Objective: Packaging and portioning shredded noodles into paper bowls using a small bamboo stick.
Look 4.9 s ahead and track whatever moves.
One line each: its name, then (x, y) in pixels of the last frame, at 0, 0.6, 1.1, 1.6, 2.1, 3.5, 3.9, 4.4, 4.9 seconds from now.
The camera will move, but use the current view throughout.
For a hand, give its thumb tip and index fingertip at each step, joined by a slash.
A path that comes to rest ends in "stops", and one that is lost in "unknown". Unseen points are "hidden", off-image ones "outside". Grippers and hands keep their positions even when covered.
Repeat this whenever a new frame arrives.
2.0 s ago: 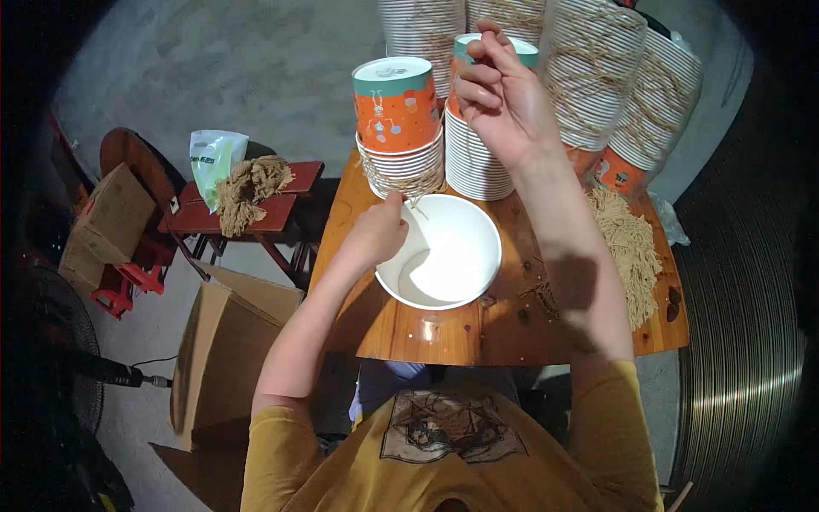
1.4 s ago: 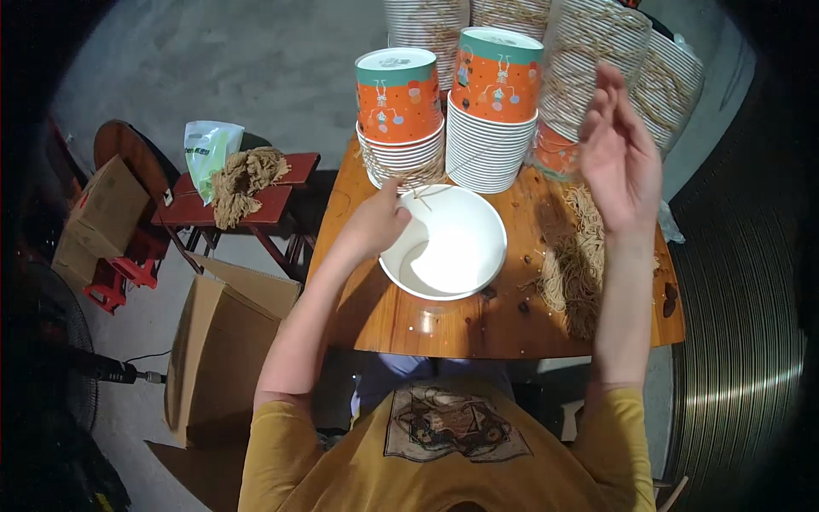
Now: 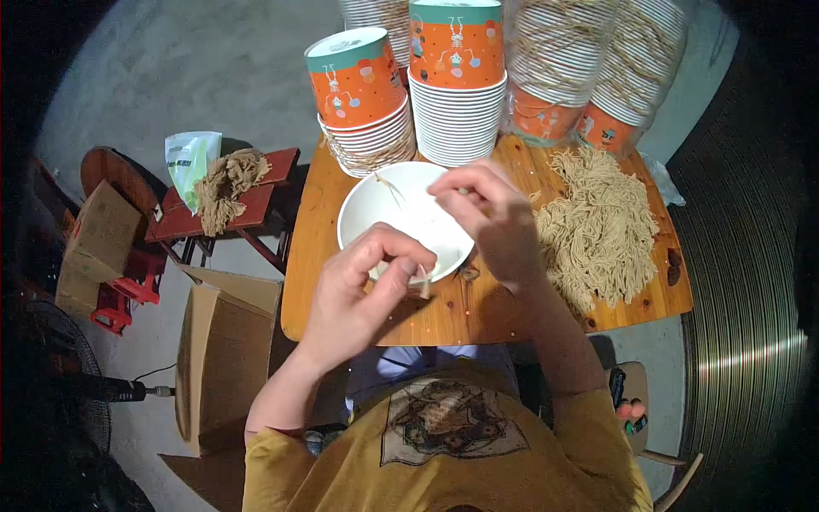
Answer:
strand of tan twine: (422, 262) (460, 228) (458, 239) (459, 235) (460, 240) (450, 235) (447, 234) (454, 231) (425, 220)
left hand: (409, 269)/(420, 268) (465, 336)/(476, 318) (472, 323)/(481, 308) (436, 313)/(447, 276) (449, 310)/(449, 299) (418, 291)/(431, 259) (430, 268)/(431, 268) (421, 224)/(421, 232) (446, 235)/(447, 238)
right hand: (442, 201)/(437, 194) (522, 277)/(514, 261) (487, 308)/(479, 291) (467, 295)/(469, 295) (460, 302)/(453, 317) (438, 283)/(451, 284) (436, 285)/(450, 283) (461, 293)/(465, 284) (436, 226)/(438, 220)

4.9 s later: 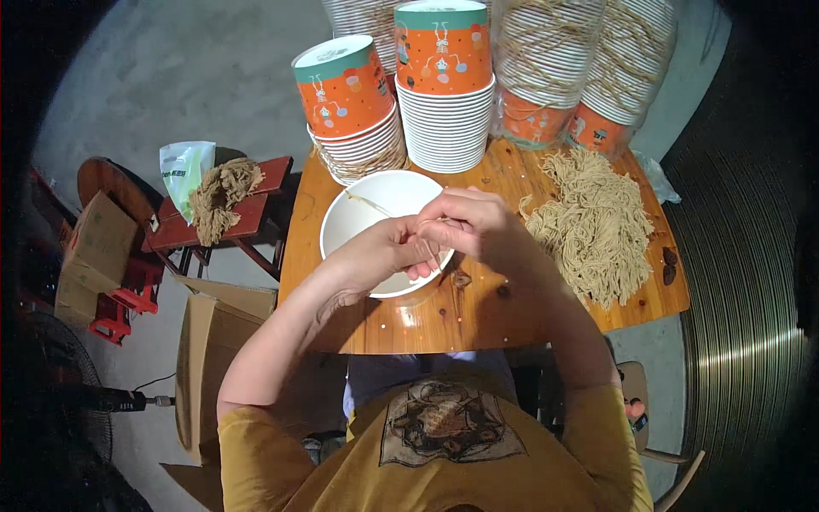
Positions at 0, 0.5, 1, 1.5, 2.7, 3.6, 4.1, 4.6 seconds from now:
strand of tan twine: (416, 228) (413, 231) (429, 231) (439, 211) (430, 226) (419, 245) (422, 247) (421, 224)
left hand: (437, 242)/(439, 245) (436, 248)/(443, 246) (441, 250)/(447, 255) (447, 247)/(450, 251) (443, 263)/(439, 235) (441, 272)/(437, 237) (439, 276)/(438, 238) (431, 271)/(431, 235)
right hand: (426, 234)/(428, 228) (428, 235)/(425, 226) (435, 224)/(438, 217) (455, 266)/(469, 262) (463, 245)/(453, 230) (469, 263)/(465, 252) (461, 248)/(458, 239) (451, 262)/(453, 244)

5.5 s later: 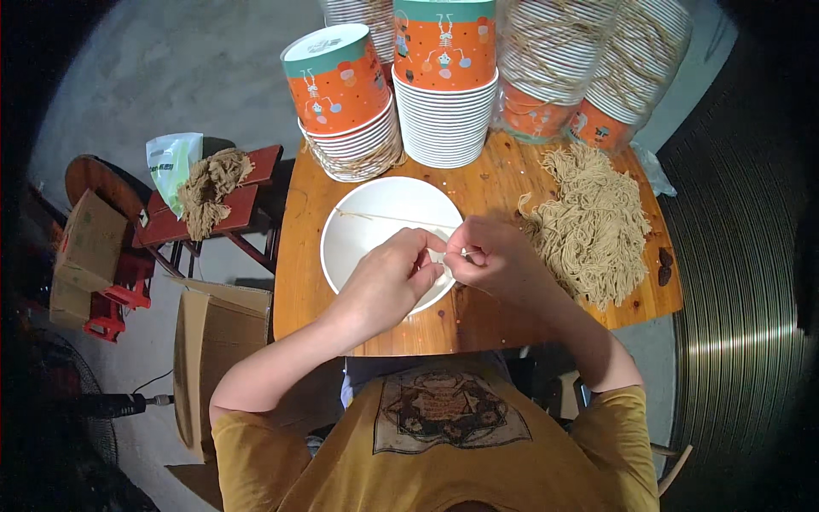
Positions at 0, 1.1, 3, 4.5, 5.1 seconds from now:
left hand: (436, 267)/(431, 252) (431, 267)/(426, 256) (446, 271)/(446, 254) (449, 259)/(448, 259) (446, 258)/(442, 260)
right hand: (454, 260)/(461, 254) (457, 267)/(463, 261) (459, 258)/(466, 249) (461, 249)/(464, 244) (462, 245)/(465, 243)

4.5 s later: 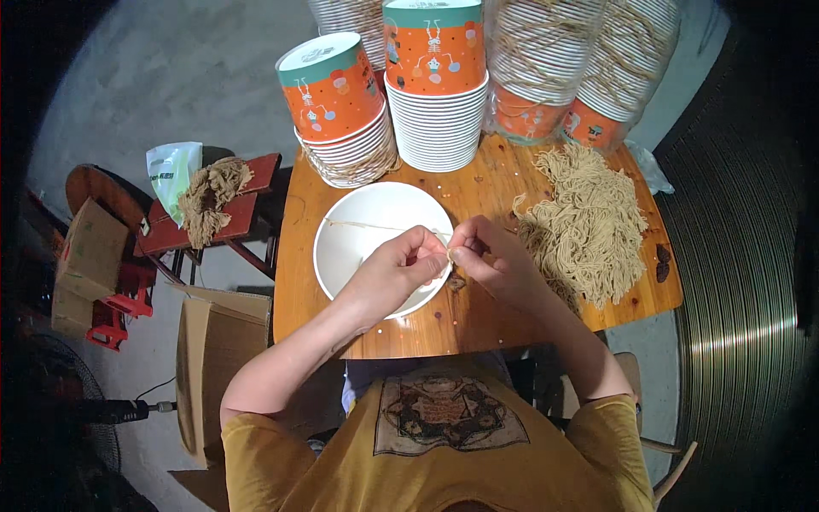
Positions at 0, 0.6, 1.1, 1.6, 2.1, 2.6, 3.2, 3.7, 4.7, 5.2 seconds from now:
orange paper bucket with white interior: (383, 247) (380, 248) (383, 248) (377, 244) (370, 247) (368, 242) (364, 250) (369, 249) (388, 246) (389, 250)
strand of tan twine: (403, 230) (402, 230) (404, 229) (412, 241) (378, 233) (386, 234) (380, 238) (389, 238) (399, 238) (400, 239)
left hand: (443, 261)/(442, 261) (440, 260)/(436, 263) (436, 263)/(430, 268) (416, 309)/(392, 300) (415, 276)/(408, 264) (412, 277)/(402, 284) (401, 286)/(398, 278) (423, 306)/(412, 291) (423, 313)/(416, 298) (416, 315)/(414, 299)
right hand: (454, 251)/(457, 246) (456, 247)/(458, 245) (456, 242)/(459, 243) (455, 241)/(451, 230) (414, 262)/(412, 250) (398, 230)/(395, 221) (381, 233)/(378, 229) (379, 228)/(377, 224) (389, 234)/(386, 228) (387, 230)/(382, 229)

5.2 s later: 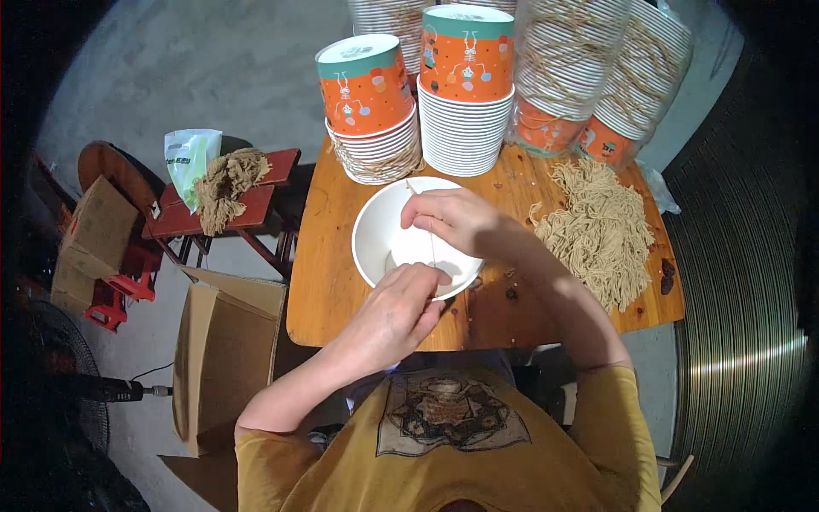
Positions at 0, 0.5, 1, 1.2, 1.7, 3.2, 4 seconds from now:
orange paper bucket with white interior: (417, 241) (418, 239) (428, 235) (452, 251) (422, 237) (306, 33) (360, 55)
strand of tan twine: (427, 232) (430, 234) (440, 177) (424, 167) (392, 153) hidden hidden
left hand: (438, 305)/(438, 289) (432, 307)/(431, 292) (397, 295)/(403, 265) (380, 286)/(382, 249) (361, 265)/(366, 220) (274, 84)/(286, 87) (319, 89)/(327, 98)
right hand: (415, 222)/(409, 222) (414, 220)/(408, 217) (433, 125)/(416, 133) (419, 122)/(401, 129) (406, 112)/(387, 117) (455, 71)/(417, 68) (437, 103)/(411, 101)

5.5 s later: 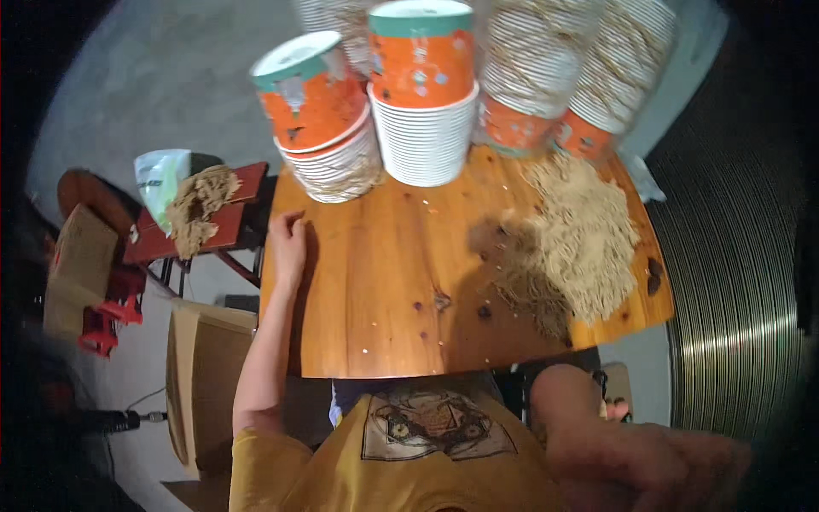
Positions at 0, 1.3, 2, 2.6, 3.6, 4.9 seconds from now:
orange paper bucket with white interior: (421, 54) (424, 52) (488, 66) (384, 229) stops
strand of tan twine: hidden hidden hidden hidden (497, 293) (457, 285)
left hand: (302, 219)/(299, 211) (314, 228)/(314, 222) (345, 241)/(323, 205) (367, 314)/(405, 275) (447, 339)/(466, 301) (430, 317)/(443, 321)
right hand: (687, 509)/outside (424, 35)/(445, 17) (558, 103)/(565, 89) (571, 231)/(583, 224) (493, 312)/(497, 305) (480, 265)/(477, 266)

